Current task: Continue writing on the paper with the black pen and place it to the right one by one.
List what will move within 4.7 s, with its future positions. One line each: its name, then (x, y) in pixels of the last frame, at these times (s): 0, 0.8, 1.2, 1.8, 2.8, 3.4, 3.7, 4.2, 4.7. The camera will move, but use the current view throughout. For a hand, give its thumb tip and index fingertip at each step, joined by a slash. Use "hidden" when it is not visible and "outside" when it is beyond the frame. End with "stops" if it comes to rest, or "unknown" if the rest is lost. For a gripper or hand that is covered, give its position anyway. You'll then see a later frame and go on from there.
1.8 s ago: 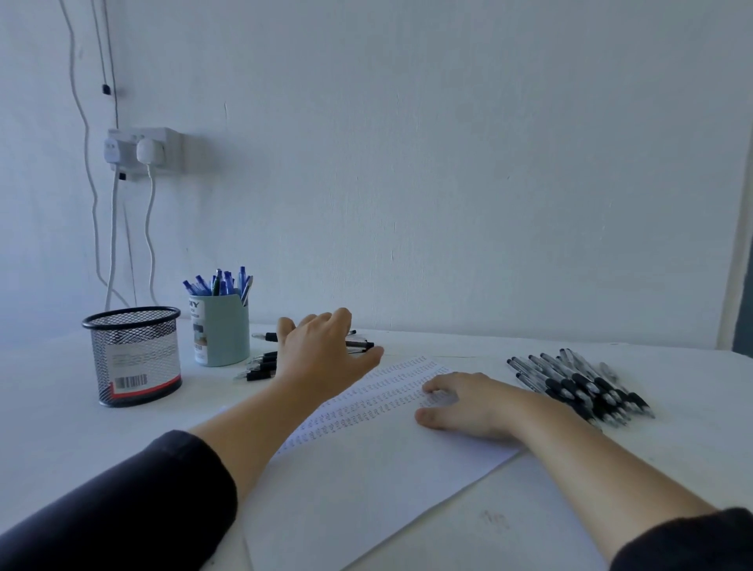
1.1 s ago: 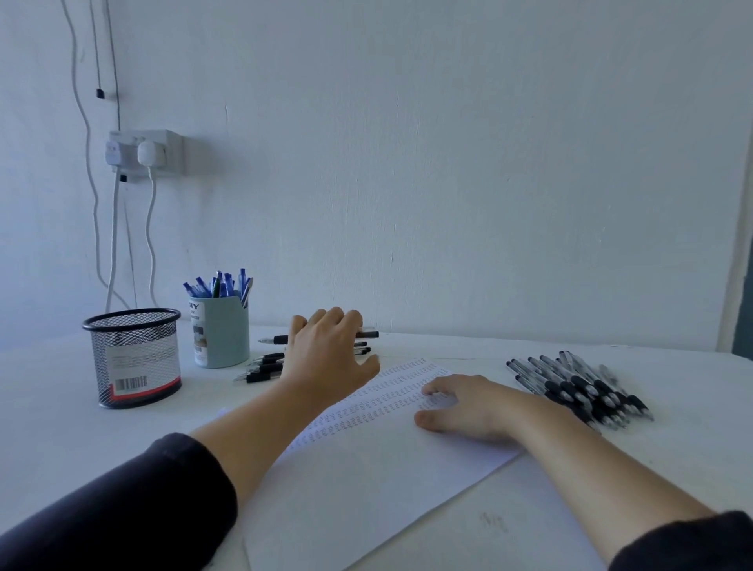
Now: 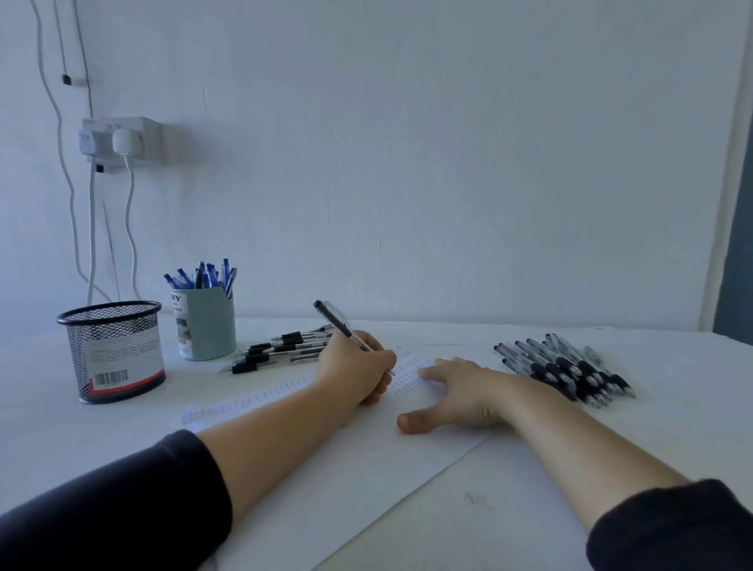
black pen with clear barrel: (353, 337) (363, 341) (364, 343) (365, 342) (367, 341) (323, 316) (332, 328) (351, 341) (404, 337)
left hand: (386, 362)/(385, 361) (387, 372)/(388, 377) (388, 372)/(388, 375) (388, 371)/(389, 376) (391, 373)/(391, 378) (343, 322)/(354, 325) (328, 306)/(339, 313) (342, 315)/(352, 332) (390, 321)/(383, 322)
right hand: (393, 424)/(415, 366) (393, 427)/(420, 367) (393, 425)/(420, 366) (394, 424)/(419, 366) (393, 424)/(419, 367) (395, 422)/(421, 364) (395, 422)/(421, 366) (396, 408)/(417, 360) (421, 335)/(412, 330)

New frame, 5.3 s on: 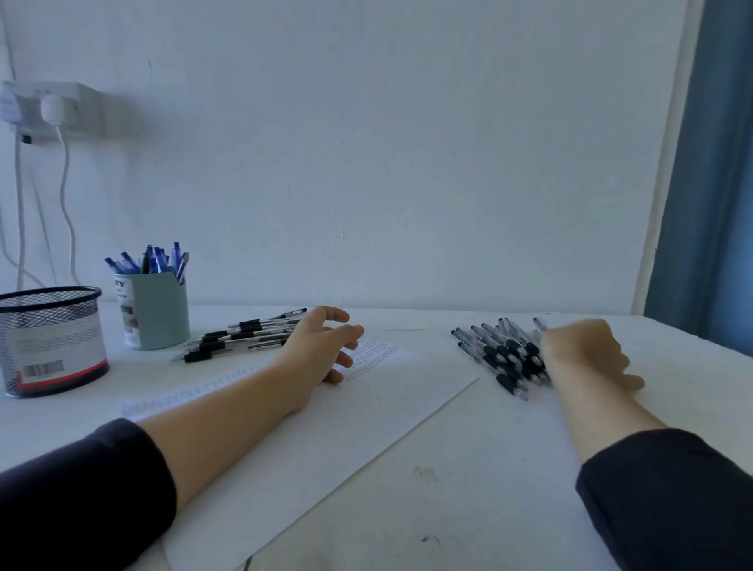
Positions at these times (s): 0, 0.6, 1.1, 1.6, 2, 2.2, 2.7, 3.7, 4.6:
black pen with clear barrel: hidden hidden (235, 349) (240, 351) (246, 341) (231, 333) (273, 315) (311, 299) (321, 327)
left hand: (361, 326)/(354, 320) (348, 320)/(350, 326) (275, 343)/(263, 312) (264, 350)/(262, 329) (238, 335)/(248, 339) (224, 325)/(232, 339) (334, 332)/(281, 331) (334, 276)/(349, 323) (345, 355)/(347, 360)
right hand: (560, 343)/(570, 347) (395, 319)/(396, 316) (346, 391)/(354, 359) (349, 390)/(358, 358) (350, 390)/(359, 358) (350, 390)/(359, 358) (351, 391)/(359, 359) (350, 413)/(382, 353) (349, 409)/(379, 355)

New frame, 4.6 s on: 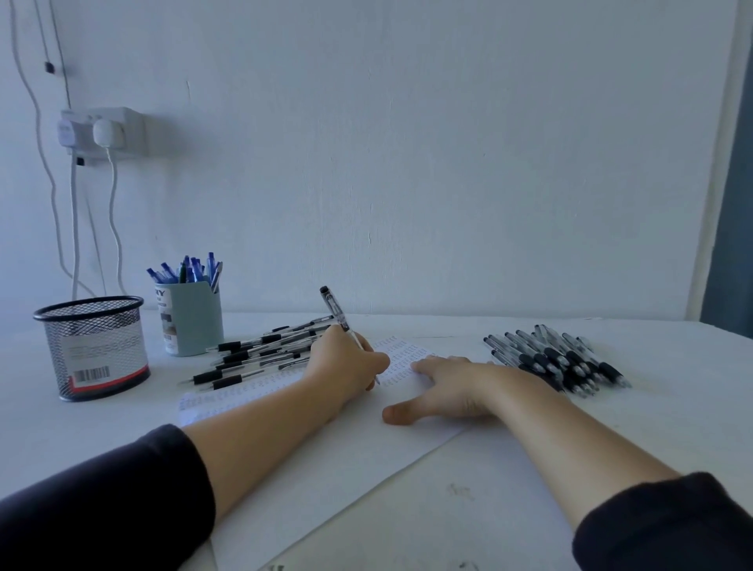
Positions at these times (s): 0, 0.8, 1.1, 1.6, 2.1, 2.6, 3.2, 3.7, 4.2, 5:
black pen with clear barrel: (349, 334) (351, 333) (351, 334) (353, 334) (354, 334) (320, 320) (308, 319) (317, 321) (368, 316) (594, 360)
left hand: (374, 363)/(376, 368) (374, 363)/(377, 369) (374, 362)/(376, 369) (377, 362)/(377, 367) (378, 364)/(380, 369) (353, 311)/(362, 338) (304, 289)/(312, 287) (308, 288)/(316, 286) (352, 310)/(360, 317) (375, 332)/(382, 339)
right hand: (379, 419)/(409, 363) (381, 419)/(409, 364) (378, 421)/(409, 364) (380, 419)/(409, 365) (380, 419)/(410, 365) (379, 417)/(411, 361) (393, 408)/(406, 359) (393, 397)/(409, 345) (405, 330)/(402, 334) (592, 348)/(605, 361)

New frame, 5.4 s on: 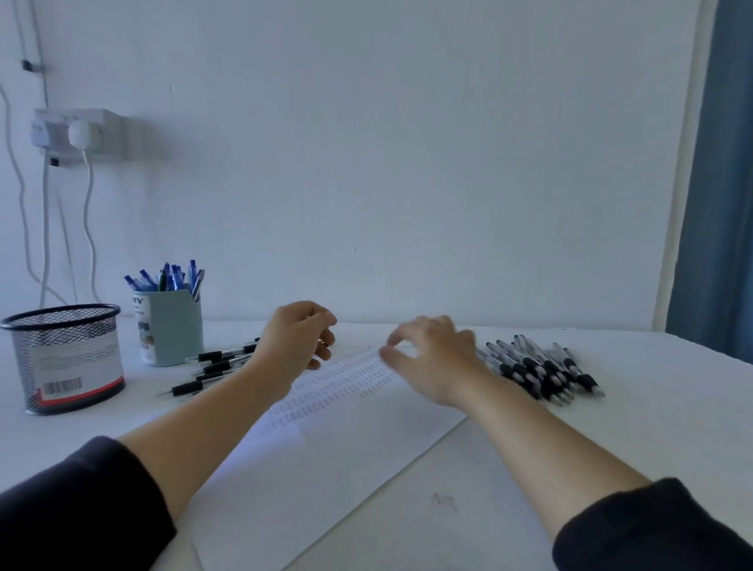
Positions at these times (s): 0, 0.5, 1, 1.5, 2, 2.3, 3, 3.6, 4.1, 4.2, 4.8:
black pen with clear barrel: (243, 383) (251, 382) (263, 322) (278, 327) (289, 335) (318, 331) (322, 339) (328, 341) stops
left hand: (323, 320)/(333, 327) (267, 364)/(266, 369) (285, 301)/(288, 289) (345, 330)/(309, 329) (342, 357)/(327, 329) (347, 288)/(346, 307) (358, 358)/(358, 361) (348, 369)/(352, 375) stops
right hand: (379, 342)/(386, 334) (370, 387)/(380, 378) (375, 380)/(380, 382) (373, 383)/(386, 401) (370, 386)/(380, 377) (371, 415)/(380, 381) (368, 424)/(377, 371) stops

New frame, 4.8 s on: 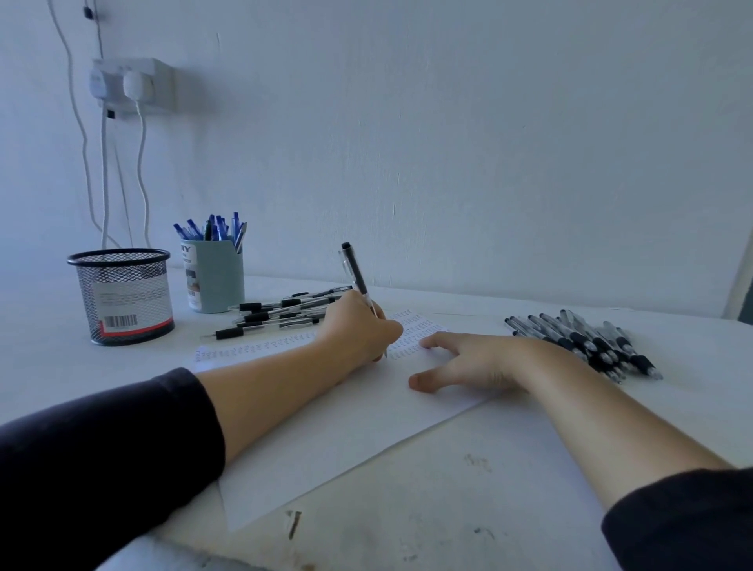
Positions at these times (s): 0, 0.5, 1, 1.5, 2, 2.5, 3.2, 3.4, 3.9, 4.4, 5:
black pen with clear barrel: (366, 299) (369, 300) (372, 301) (372, 300) (326, 272) (342, 279) (387, 285) (429, 281) (629, 341) (633, 347) (633, 347)
left hand: (383, 330)/(385, 336) (385, 333)/(386, 339) (393, 334)/(388, 336) (389, 333)/(387, 338) (341, 263)/(344, 268) (336, 257)/(353, 276) (392, 277)/(368, 256) (400, 278)/(381, 257) (392, 295)/(396, 296) (365, 287)/(374, 295) (269, 319)/(274, 326)
right hand: (405, 381)/(413, 338) (406, 380)/(414, 340) (404, 380)/(414, 340) (404, 380)/(414, 338) (404, 380)/(414, 337) (403, 382)/(413, 337) (403, 310)/(419, 292) (450, 290)/(451, 299) (624, 345)/(629, 351) (480, 289)/(472, 293) (387, 379)/(384, 358)

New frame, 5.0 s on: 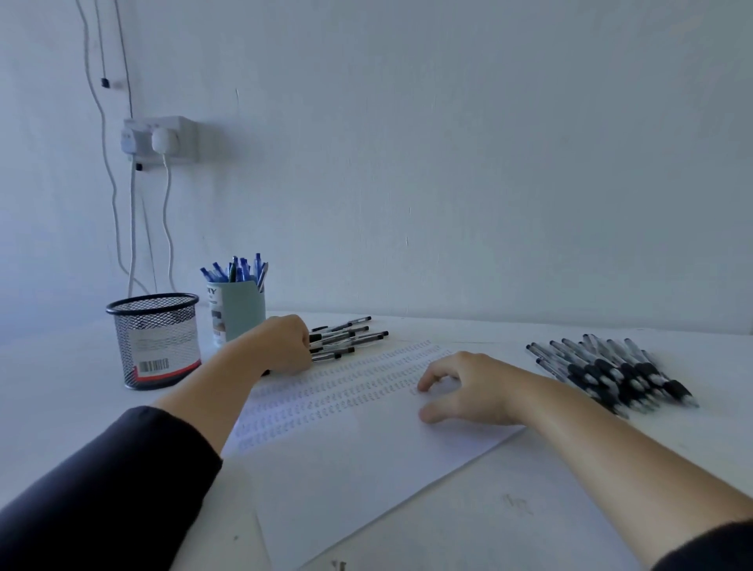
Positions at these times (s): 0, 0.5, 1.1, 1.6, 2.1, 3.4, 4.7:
black pen with clear barrel: (300, 363) (304, 295) (347, 327) (380, 322) (380, 327) (387, 335) (393, 335)
left hand: (293, 356)/(298, 363) (320, 277)/(315, 269) (403, 338)/(368, 328) (399, 306)/(405, 294) (406, 335)/(409, 356) (399, 366)/(405, 378) (406, 367)/(408, 376)
right hand: (414, 415)/(410, 393) (417, 416)/(410, 390) (416, 416)/(412, 392) (416, 417)/(419, 373) (416, 419)/(426, 371) stops

